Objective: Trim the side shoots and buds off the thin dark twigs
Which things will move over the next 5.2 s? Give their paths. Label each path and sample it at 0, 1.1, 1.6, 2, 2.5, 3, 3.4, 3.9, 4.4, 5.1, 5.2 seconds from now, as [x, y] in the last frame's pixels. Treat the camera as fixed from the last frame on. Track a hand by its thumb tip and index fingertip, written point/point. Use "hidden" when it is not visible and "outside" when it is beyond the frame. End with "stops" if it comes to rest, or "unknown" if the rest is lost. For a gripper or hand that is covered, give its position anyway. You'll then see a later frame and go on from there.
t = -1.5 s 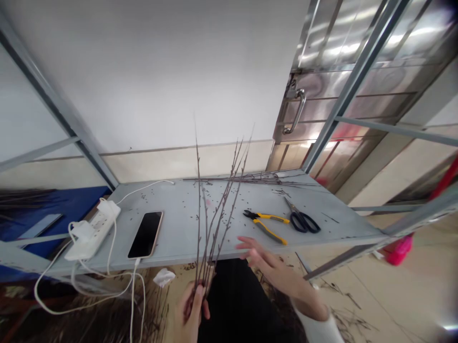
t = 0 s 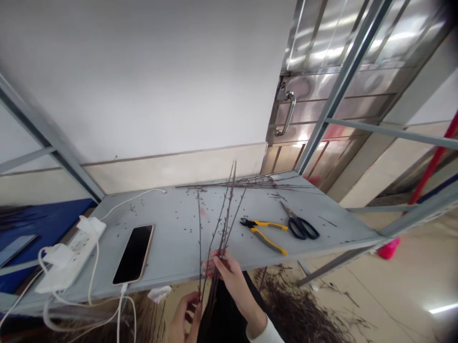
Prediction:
black-handled scissors: [298, 223] [298, 223] [294, 221] [328, 211] [270, 200] [253, 197] [250, 197] [249, 195] [250, 194] [252, 196] [253, 195]
bunch of thin dark twigs: [222, 246] [232, 237] stops
single thin dark twig: [200, 243] [209, 218] [212, 215] [216, 211] [216, 212] [216, 212] [217, 213] [217, 214] [218, 213] [222, 205] [224, 202]
left hand: [200, 298]/[200, 293] [217, 211]/[218, 214] [216, 209]/[220, 213] [219, 210]/[221, 219] [218, 212]/[221, 220] [216, 212]/[220, 220] [217, 212]/[221, 221] [219, 214]/[223, 222] [219, 214]/[224, 223] [224, 204]/[232, 206] [225, 202]/[232, 203]
right hand: [215, 255]/[212, 256] [275, 242]/[269, 250] [299, 226]/[300, 225] [321, 211]/[330, 210] [262, 201]/[268, 197] [246, 202]/[253, 204] [241, 204]/[251, 202] [241, 202]/[251, 198] [243, 196]/[254, 195] [250, 199]/[258, 200] [250, 198]/[260, 199]

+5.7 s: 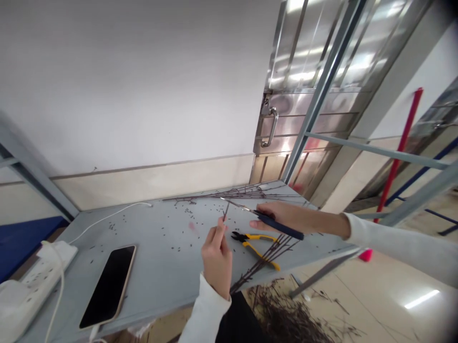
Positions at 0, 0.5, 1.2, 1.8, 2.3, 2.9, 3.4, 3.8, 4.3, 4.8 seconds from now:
black-handled scissors: [263, 217] hidden hidden [291, 232] hidden [305, 248] [300, 229] [293, 228] [305, 234] [305, 234]
single thin dark twig: [224, 220] [230, 224] [232, 226] [230, 228] [230, 224] [217, 221] [222, 223] [223, 224] [220, 230] [220, 235]
left hand: [224, 230]/[228, 219] [223, 244]/[231, 222] [227, 240]/[235, 226] [231, 233]/[238, 230] [223, 242]/[231, 225] [217, 233]/[221, 221] [226, 230]/[225, 223] [227, 232]/[225, 225] [225, 236]/[222, 229] [226, 243]/[224, 233]
right hand: [249, 226]/[268, 223] [257, 228]/[288, 227] [260, 231]/[283, 235] [250, 228]/[269, 218] [251, 233]/[266, 228] [266, 236]/[276, 228] [295, 228]/[303, 229] [282, 228]/[281, 225] [262, 261]/[258, 240] unknown

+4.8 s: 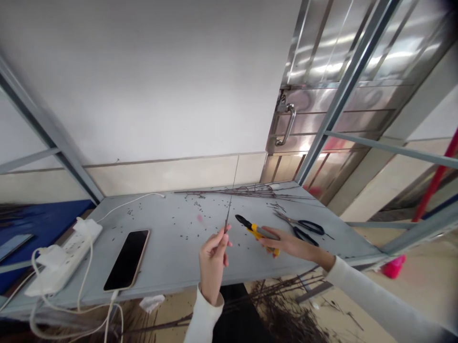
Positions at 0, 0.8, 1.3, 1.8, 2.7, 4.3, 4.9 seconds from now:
yellow-handled cutting pliers: [254, 233] [250, 220] [248, 220] [240, 218] [340, 212] [236, 241] [236, 241]
single thin dark twig: [225, 227] [229, 230] [228, 232] [226, 232] [221, 232] [210, 234] [215, 238]
left hand: [230, 234]/[229, 226] [232, 236]/[233, 229] [232, 237]/[233, 231] [234, 236]/[235, 230] [225, 235]/[229, 232] [215, 239]/[218, 234] [221, 244]/[221, 238]

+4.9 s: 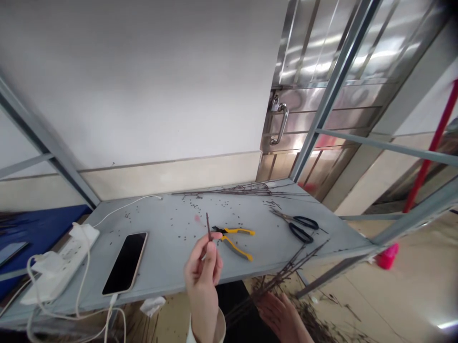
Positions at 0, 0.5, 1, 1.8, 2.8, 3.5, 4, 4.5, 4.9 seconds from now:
black-handled scissors: [297, 225] [297, 225] [297, 225] [297, 225] [297, 225] [295, 222] [295, 206] [283, 192] [273, 186]
bunch of thin dark twigs: [265, 286] [268, 275] [247, 239] [260, 222] [242, 235] [283, 252] stops
single thin dark twig: [210, 236] [204, 234] [220, 222] [230, 210] [204, 224] [211, 218] [210, 220] [210, 227] [211, 231]
single thin dark twig: hidden hidden hidden hidden [209, 213] [222, 212] [223, 215] [226, 220] [229, 225]
left hand: [215, 241]/[216, 236] [209, 240]/[211, 235] [232, 227]/[233, 226] [203, 243]/[207, 235] [212, 226]/[209, 222] [224, 218]/[224, 215] [223, 224]/[224, 221] [221, 232]/[224, 230] [222, 236]/[227, 234]
right hand: [281, 291]/[263, 292] [255, 283]/[252, 279] [238, 243]/[232, 245] [277, 195]/[269, 200] [246, 229]/[238, 229] [301, 231]/[301, 223] [293, 211]/[302, 207] [285, 210]/[279, 210] [270, 209]/[271, 210]

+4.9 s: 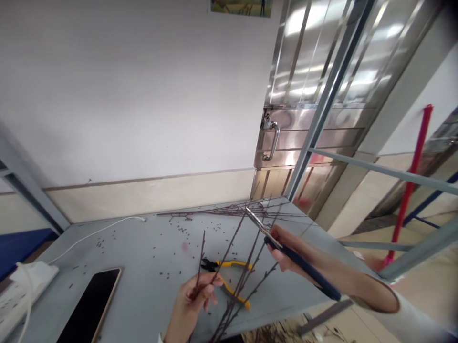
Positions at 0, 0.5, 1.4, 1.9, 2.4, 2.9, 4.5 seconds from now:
black-handled scissors: [283, 248] [286, 244] [307, 260] [342, 295] [369, 316] hidden hidden
single thin dark twig: [221, 264] [223, 267] [242, 250] [251, 251] [257, 259] [255, 260] [252, 262]
left hand: [212, 283]/[218, 276] [215, 286]/[220, 280] [246, 260]/[246, 242] [241, 274]/[248, 250] [239, 287]/[254, 257] [248, 282]/[251, 260] [238, 293]/[251, 263]
right hand: [273, 255]/[273, 253] [270, 246]/[283, 248] [274, 241]/[299, 243] [284, 254]/[304, 251] [292, 248]/[317, 249] [290, 260]/[313, 256] [284, 255]/[303, 252]

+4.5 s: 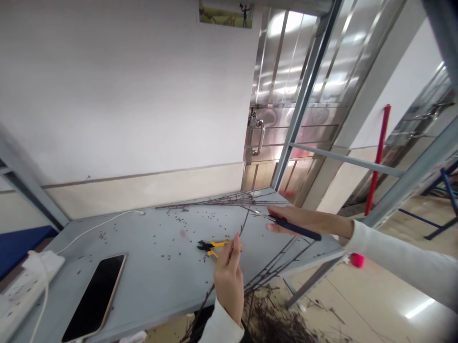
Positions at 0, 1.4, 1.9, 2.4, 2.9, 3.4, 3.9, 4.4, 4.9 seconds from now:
yellow-handled cutting pliers: [215, 249] [215, 249] [215, 249] [215, 249] [218, 245] [221, 239] [222, 233] [225, 232] [230, 230]
single thin dark twig: [240, 234] [211, 237] [206, 240] [211, 253] [204, 252] [205, 254] [208, 256] [208, 258] [218, 255]
left hand: [229, 259]/[239, 235] [211, 246]/[211, 235] [204, 251]/[204, 238] [208, 268]/[209, 255] [202, 264]/[203, 250] [203, 263]/[204, 249] [205, 266]/[207, 253] [208, 268]/[209, 254] [222, 267]/[219, 252]

